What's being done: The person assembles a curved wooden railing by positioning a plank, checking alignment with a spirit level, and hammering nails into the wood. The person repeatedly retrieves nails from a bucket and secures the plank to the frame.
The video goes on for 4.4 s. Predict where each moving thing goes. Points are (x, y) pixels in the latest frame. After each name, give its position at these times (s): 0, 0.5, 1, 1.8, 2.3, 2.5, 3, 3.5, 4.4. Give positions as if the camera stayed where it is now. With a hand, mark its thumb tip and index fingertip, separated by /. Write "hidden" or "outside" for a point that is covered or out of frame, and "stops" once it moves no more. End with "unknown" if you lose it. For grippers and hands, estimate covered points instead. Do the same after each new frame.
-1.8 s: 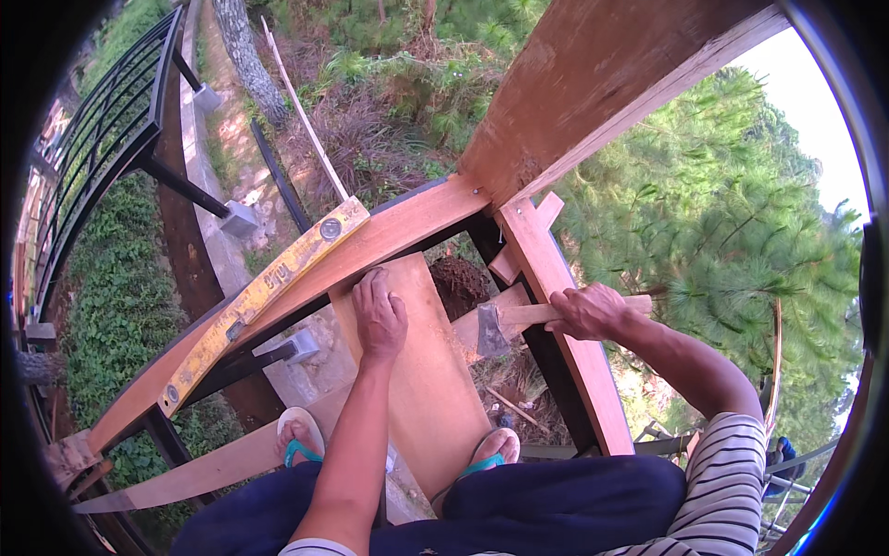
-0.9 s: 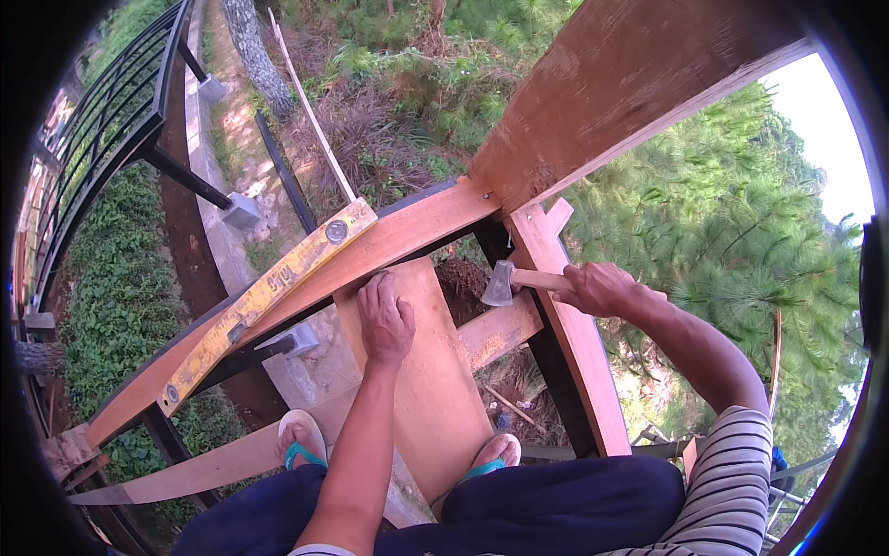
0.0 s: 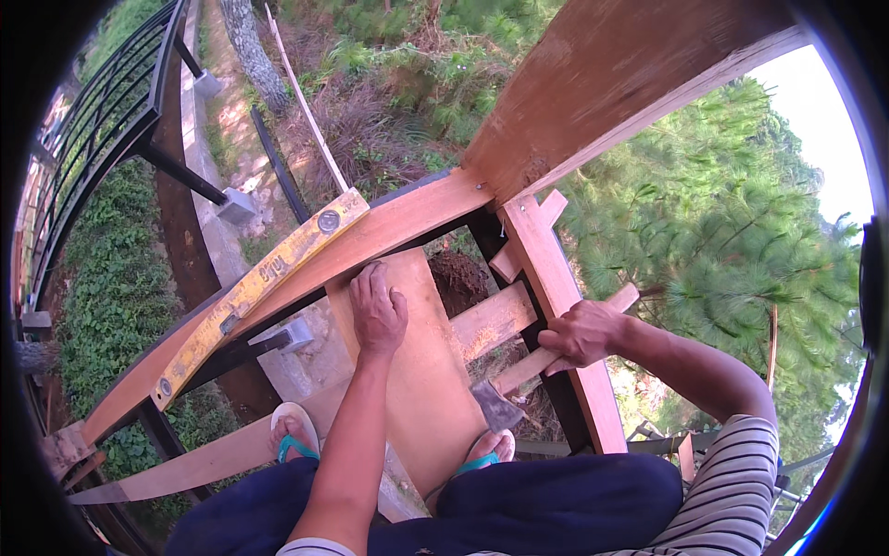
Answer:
hatchet with wooden handle: (531, 366) (542, 263) (517, 369) (532, 371) (524, 290) (529, 350) (515, 326) (519, 242) (573, 349)
left hand: (393, 290)/(384, 264) (391, 291)/(381, 265) (392, 296)/(383, 271) (391, 302)/(382, 276) (382, 288)/(372, 261) (384, 293)/(374, 266) (391, 295)/(380, 269) (376, 287)/(363, 260) (393, 293)/(385, 265)
right hand: (546, 370)/(560, 339) (542, 351)/(559, 321) (534, 373)/(548, 347) (550, 370)/(554, 343) (542, 317)/(563, 297) (545, 325)/(561, 302) (535, 338)/(552, 314) (528, 278)/(550, 260) (556, 364)/(561, 346)

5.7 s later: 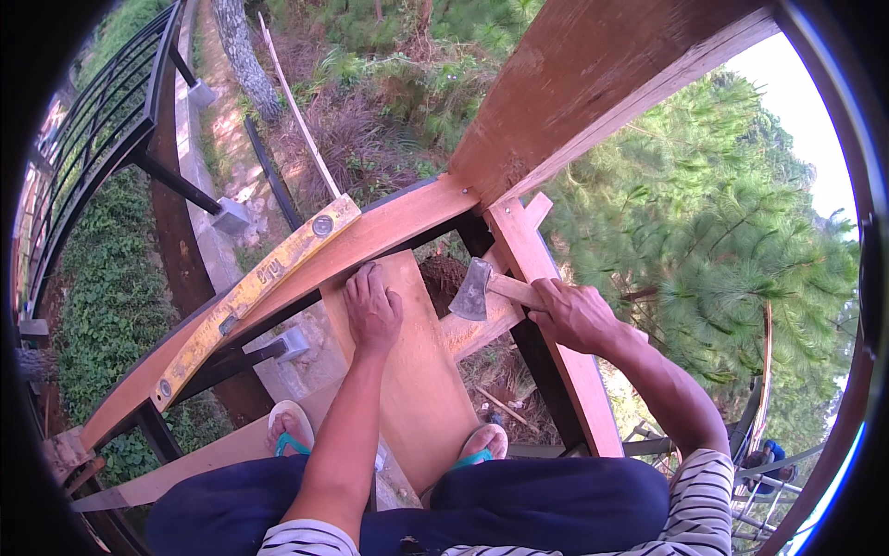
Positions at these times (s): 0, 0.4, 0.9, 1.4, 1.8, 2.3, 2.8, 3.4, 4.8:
hatchet with wooden handle: (517, 291) (500, 264) (487, 350) (487, 235) (481, 286) (486, 313) (476, 304) (480, 286) (495, 346)
left hand: (388, 290)/(378, 265) (375, 287)/(364, 264) stops
right hand: (534, 317)/(540, 289) (508, 283)/(521, 263) (495, 355)/(501, 334) (500, 265)/(510, 248) (495, 297)/(502, 280) (502, 319)/(508, 299) (494, 317)/(505, 296) (493, 301)/(509, 284) (509, 332)/(515, 314)

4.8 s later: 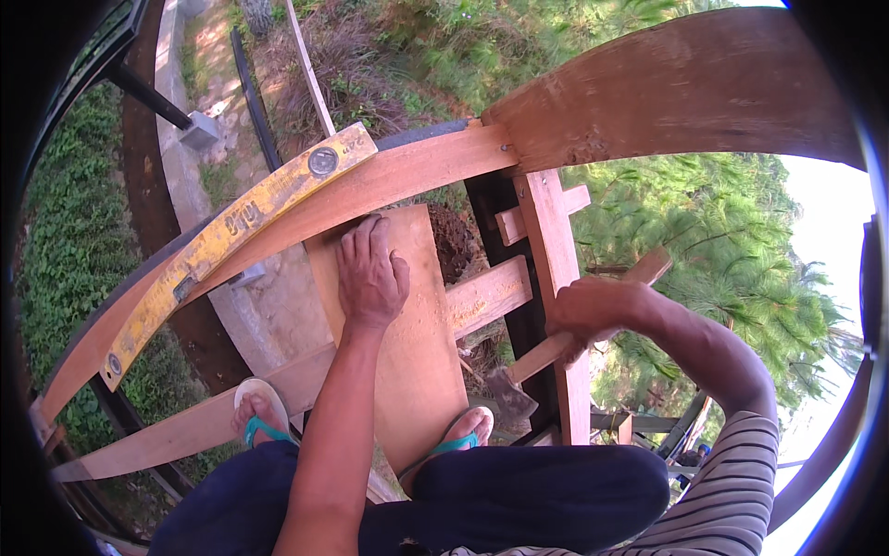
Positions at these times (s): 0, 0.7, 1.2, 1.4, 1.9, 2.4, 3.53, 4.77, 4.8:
hatchet with wooden handle: (543, 354) (519, 312) (515, 294) (536, 203) (518, 347) (540, 234) (680, 387) (690, 432) (690, 430)
left hand: (394, 253)/(384, 219) (394, 247)/(380, 210) (394, 257)/(380, 220) (392, 253)/(378, 213) (400, 253)/(383, 215) (403, 252)/(383, 212) (620, 304)/(613, 308) (676, 430)/(666, 441) (676, 429)/(666, 440)
right hand: (564, 343)/(571, 319) (544, 335)/(561, 302) (540, 286)/(558, 263) (545, 264)/(564, 244) (544, 321)/(557, 292) (551, 263)/(568, 246) (674, 414)/(657, 407) outside outside

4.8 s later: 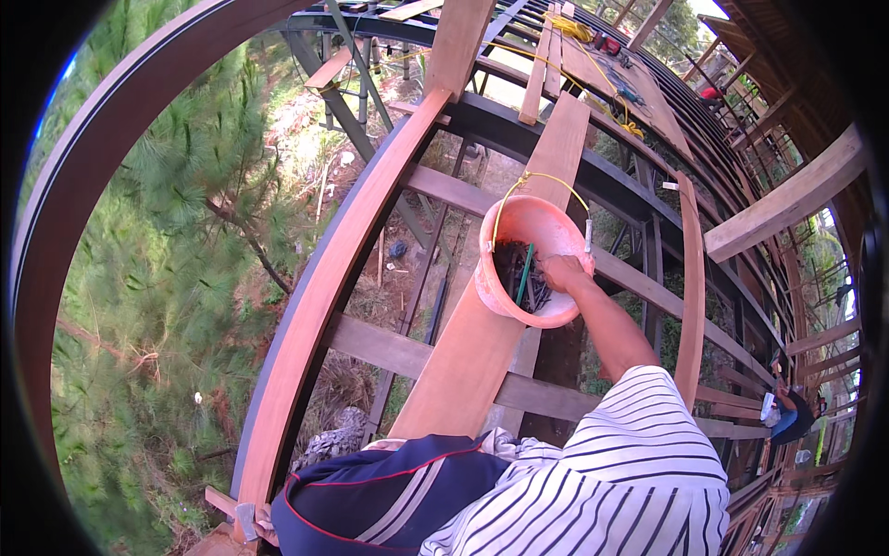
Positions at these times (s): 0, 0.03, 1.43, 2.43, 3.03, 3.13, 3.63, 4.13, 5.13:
hatchet with wooden handle: (254, 524) (253, 525) hidden outside outside outside outside outside outside
long metal nail: hidden hidden hidden hidden hidden outside outside outside (315, 549)

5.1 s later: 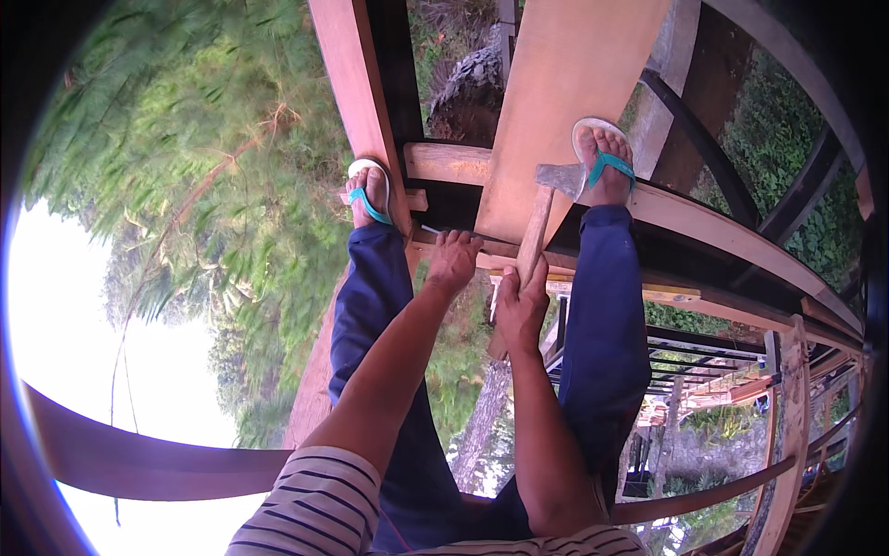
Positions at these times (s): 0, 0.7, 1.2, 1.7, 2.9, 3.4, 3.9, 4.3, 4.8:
hatchet with wooden handle: (533, 243) (487, 251) (481, 250) (477, 253) (489, 239) (470, 241) (466, 244) (453, 249) (465, 254)
long metal nail: (447, 234) (440, 219) (432, 219) (433, 216) (414, 219) stops
left hand: (472, 255)/(475, 248) (444, 225)/(447, 218) (436, 223)/(437, 220) (439, 219)/(440, 214) (420, 222)/(422, 217) (434, 213)/(430, 211) stops
right hand: (509, 272)/(530, 253) (473, 279)/(488, 261) (465, 277)/(485, 260) (463, 277)/(480, 260) (454, 269)/(472, 258) (452, 278)/(468, 263) (452, 277)/(468, 261) (445, 274)/(454, 263) (458, 271)/(467, 265)

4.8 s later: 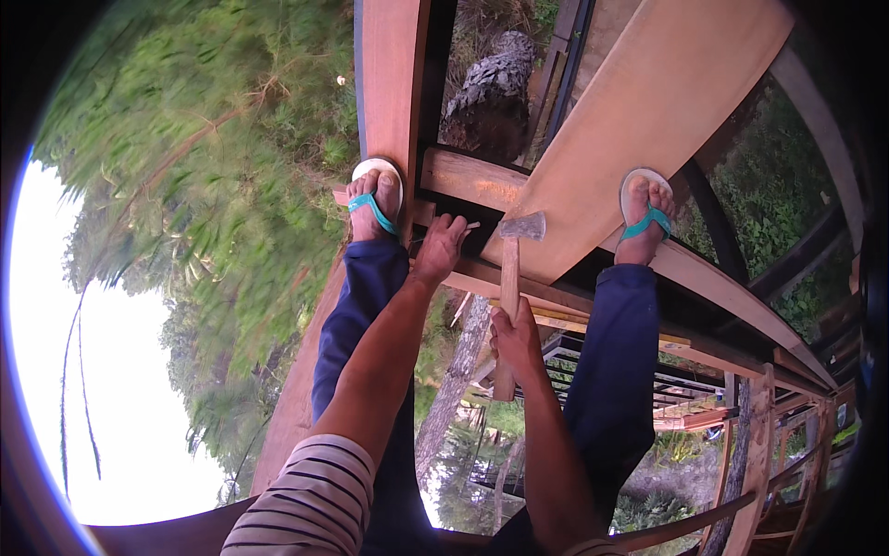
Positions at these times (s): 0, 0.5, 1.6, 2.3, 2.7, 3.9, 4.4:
hatchet with wooden handle: (508, 285) (517, 281) (548, 262) (523, 270) (712, 297) (586, 264) (549, 266)
long metal nail: (446, 234) (451, 230) (450, 224) (458, 229) (467, 223) (444, 232) (459, 230)
right hand: (498, 305)/(508, 299) (494, 308)/(506, 300) (517, 285)/(525, 285) (497, 303)/(508, 297) (663, 280)/(676, 277) (554, 279)/(564, 277) (515, 293)/(526, 293)

